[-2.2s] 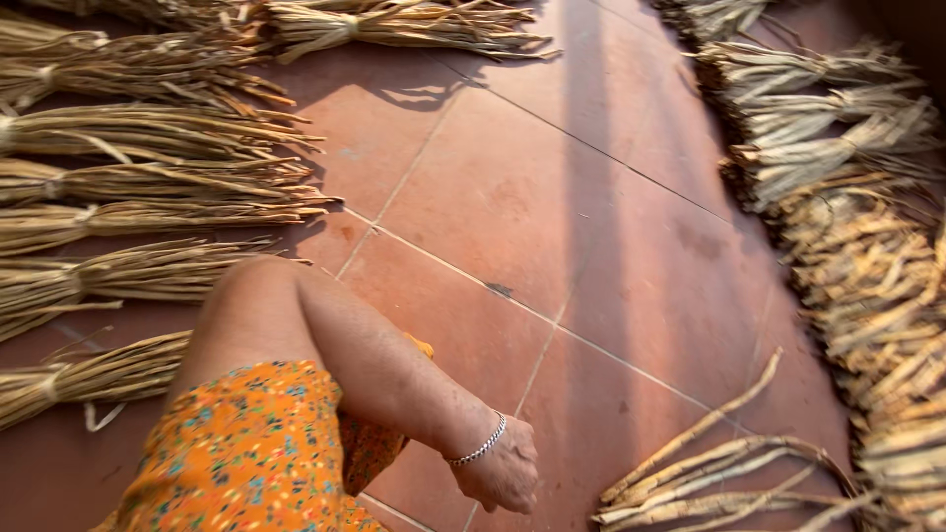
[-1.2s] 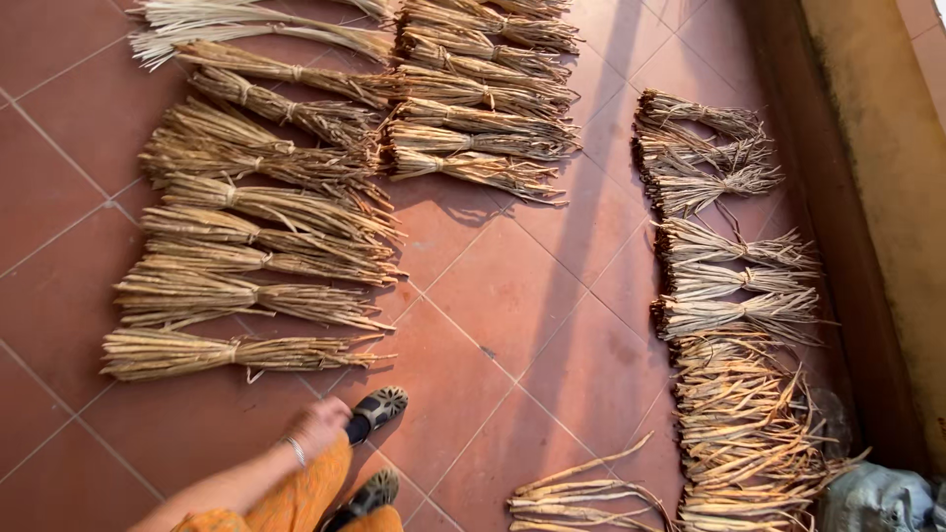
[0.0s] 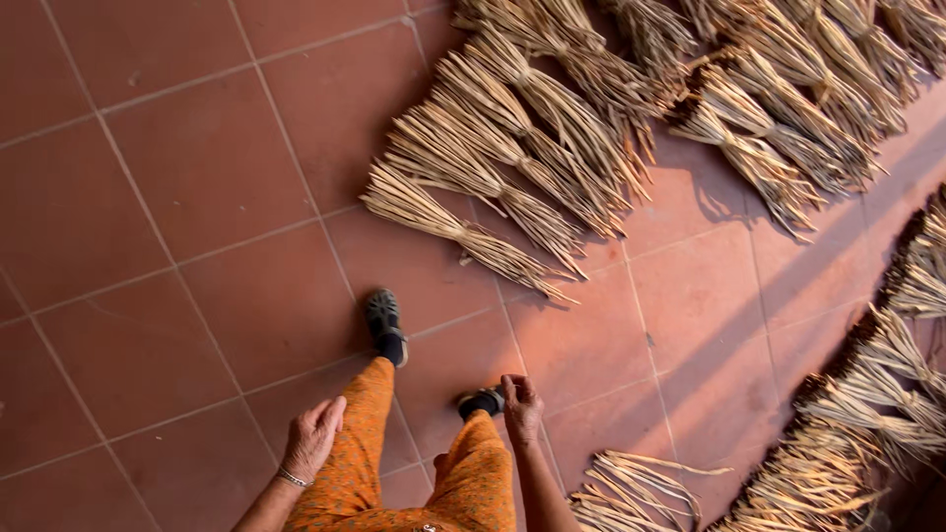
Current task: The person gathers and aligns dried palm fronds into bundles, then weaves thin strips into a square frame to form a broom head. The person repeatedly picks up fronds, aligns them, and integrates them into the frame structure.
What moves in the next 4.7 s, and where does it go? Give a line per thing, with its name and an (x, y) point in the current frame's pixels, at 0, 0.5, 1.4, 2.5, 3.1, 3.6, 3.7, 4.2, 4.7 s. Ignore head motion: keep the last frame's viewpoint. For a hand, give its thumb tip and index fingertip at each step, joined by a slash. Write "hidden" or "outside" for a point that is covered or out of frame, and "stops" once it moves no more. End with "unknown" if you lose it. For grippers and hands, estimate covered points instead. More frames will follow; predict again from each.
left hand: (343, 398)/(337, 424) (267, 380)/(271, 407) (268, 69)/(270, 76) outside outside outside outside outside outside
right hand: (503, 366)/(504, 368) (457, 327)/(458, 338) (430, 57)/(434, 62) outside outside outside outside outside outside

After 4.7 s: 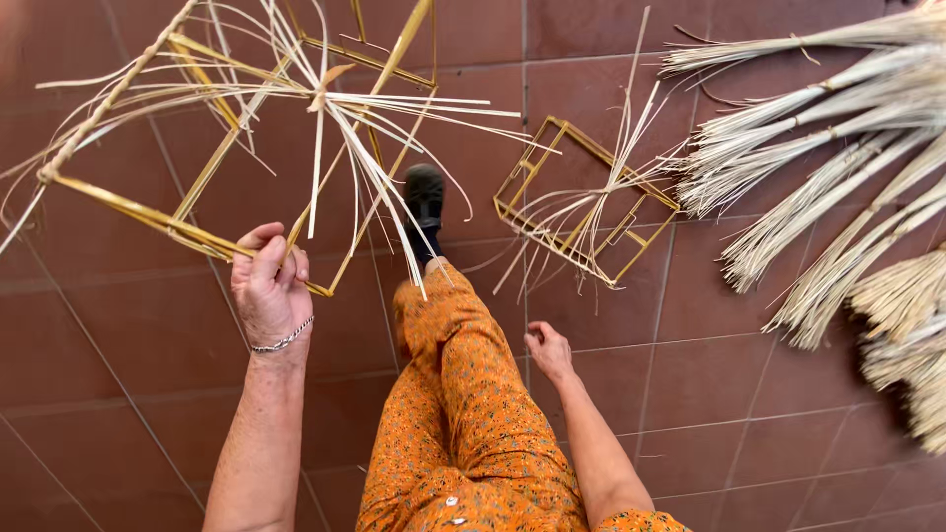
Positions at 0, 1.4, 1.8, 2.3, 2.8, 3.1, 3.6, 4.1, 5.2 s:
large yellow wire frame with pale strips: (266, 115) outside outside stops
small yellow wire frame with pale strips: (587, 202) (597, 247) (557, 254) (563, 247) (568, 210) (571, 212) (561, 204) (559, 201) (554, 196)
left hand: (278, 240)/(278, 231) outside (482, 211)/(491, 217) (478, 204)/(479, 195) (512, 142)/(513, 136) (513, 146)/(513, 144) stops
right hand: (525, 332)/(530, 322) (507, 230)/(506, 233) (476, 227)/(477, 228) (482, 218)/(486, 219) (513, 234)/(518, 233) (522, 239)/(515, 245) (537, 284)/(529, 282) (496, 248)/(491, 255) (468, 441)/(473, 450)

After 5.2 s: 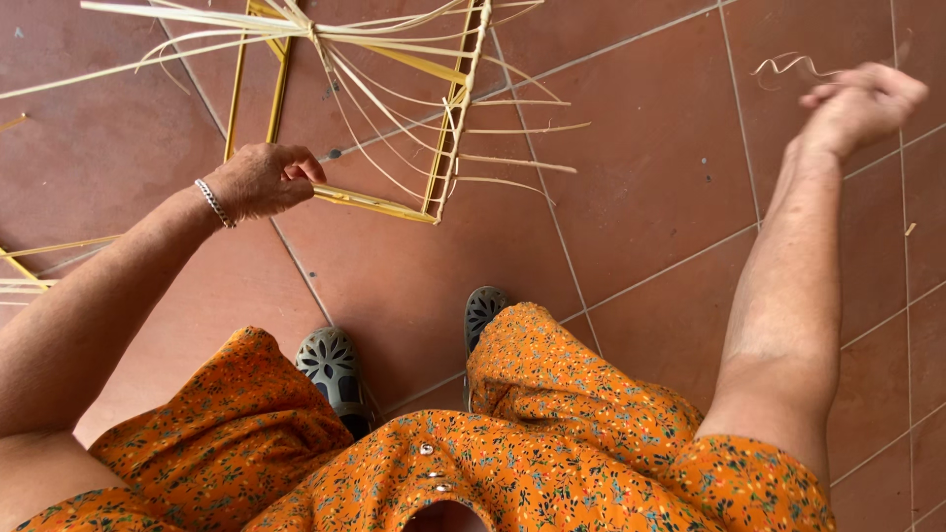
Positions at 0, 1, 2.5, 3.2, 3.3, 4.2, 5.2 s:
small yellow wire frame with pale strips: (355, 77) (350, 60) (247, 76) (247, 91) (246, 90) (245, 83) (224, 62)
thin curly fiber scrap: (791, 66) (560, 124) (429, 31) outside outside (467, 78) (404, 35)
left hand: (306, 184)/(316, 180) (443, 210)/(451, 167) (345, 221)/(347, 221) (354, 216)/(361, 207) (354, 216)/(362, 206) (367, 204)/(374, 192) (412, 117)/(357, 45)
right hand: (845, 81)/(870, 64) (586, 107)/(583, 114) (446, 20)/(449, 15) outside outside (471, 58)/(467, 46) (422, 26)/(424, 16)

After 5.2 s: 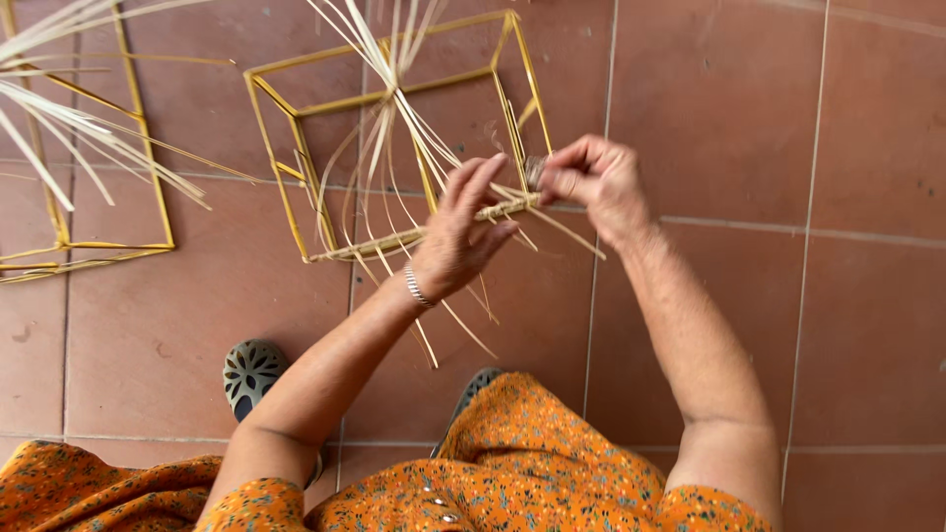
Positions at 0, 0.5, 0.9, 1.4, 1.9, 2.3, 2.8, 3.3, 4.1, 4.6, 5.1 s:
small yellow wire frame with pale strips: (402, 133) (399, 117) (411, 121) (403, 119) (407, 125) (438, 134) (457, 152) (460, 151) (457, 168) (458, 181) (458, 186)
left hand: (510, 228)/(499, 165) (506, 197)/(517, 179) (459, 256)/(454, 244) (209, 86)/(225, 84) (434, 197)/(431, 186) (450, 200)/(443, 194) (449, 198)/(447, 198) (454, 205)/(449, 206) (448, 204)/(447, 200) (448, 208)/(450, 192) (447, 205)/(448, 186)
right hand: (550, 172)/(554, 166) (529, 164)/(525, 160) (572, 146)/(562, 143) (552, 148)/(555, 140) (483, 202)/(487, 160) (475, 234)/(482, 194) (607, 167)/(621, 161) (604, 169)/(598, 189) (586, 214)/(590, 215) (556, 271)/(554, 264) (557, 278)/(552, 286)

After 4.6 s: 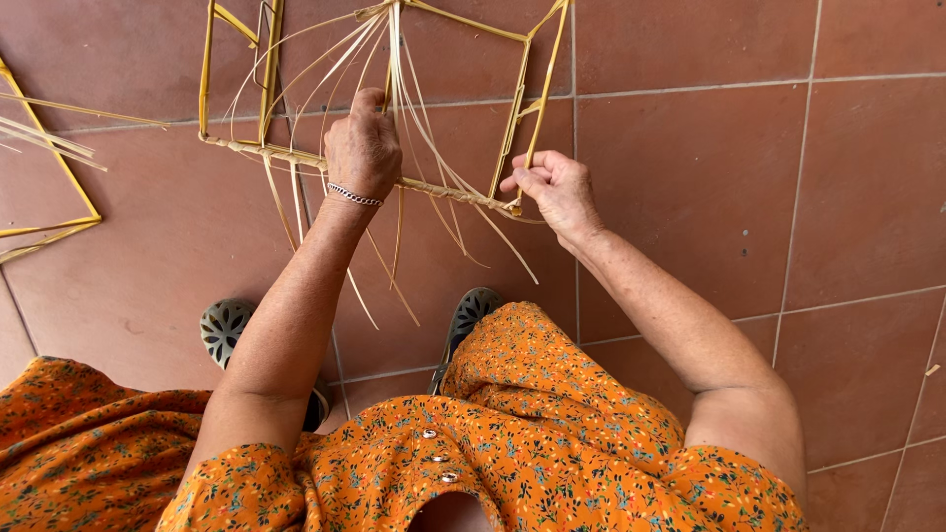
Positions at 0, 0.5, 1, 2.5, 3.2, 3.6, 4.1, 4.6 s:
small yellow wire frame with pale strips: (387, 81) (387, 88) (355, 54) outside outside outside outside (245, 8)
left hand: (383, 117)/(381, 97) (379, 113)/(374, 90) (492, 188)/(496, 154) (61, 37)/(30, 28) (220, 39)/(229, 33) (235, 57)/(227, 50) (206, 21)/(204, 18) outside
right hand: (515, 170)/(514, 161) (519, 177)/(515, 187) (500, 132)/(484, 121) outside (265, 20)/outside (287, 48)/(292, 40) (306, 67)/(312, 61) outside

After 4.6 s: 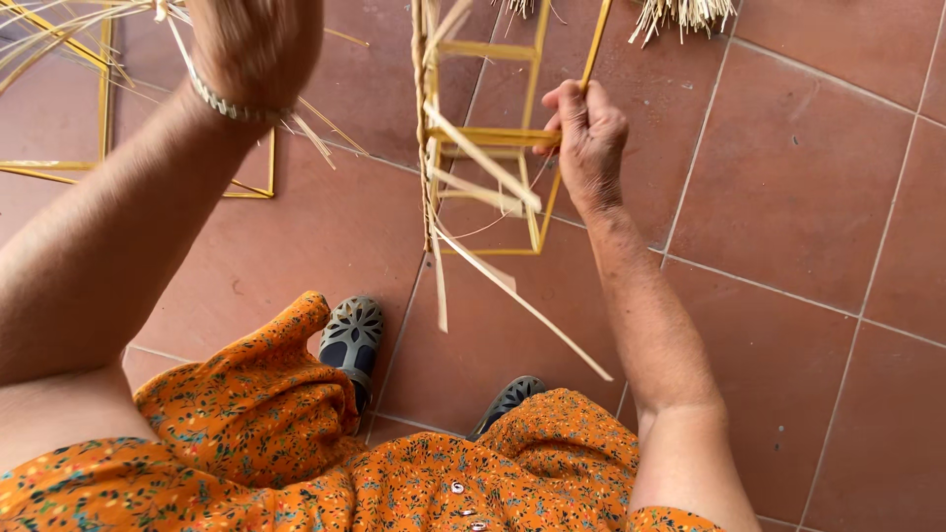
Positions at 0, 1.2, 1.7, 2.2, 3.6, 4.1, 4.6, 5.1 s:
small yellow wire frame with pale strips: (503, 118) (507, 137) (512, 115) (516, 125) (451, 149) (449, 137) (559, 58) (507, 82)
left hand: (322, 24)/(315, 50) (485, 153)/(487, 141) (498, 141)/(493, 139) (476, 145)/(490, 132) (476, 129)/(460, 131) unknown
right hand: (567, 88)/(549, 107) (562, 141)/(597, 103) (559, 157)/(573, 151) (580, 153)/(580, 138) (478, 226)/(475, 225) (492, 232)/(492, 233) (650, 125)/(634, 140) (570, 169)/(559, 176)

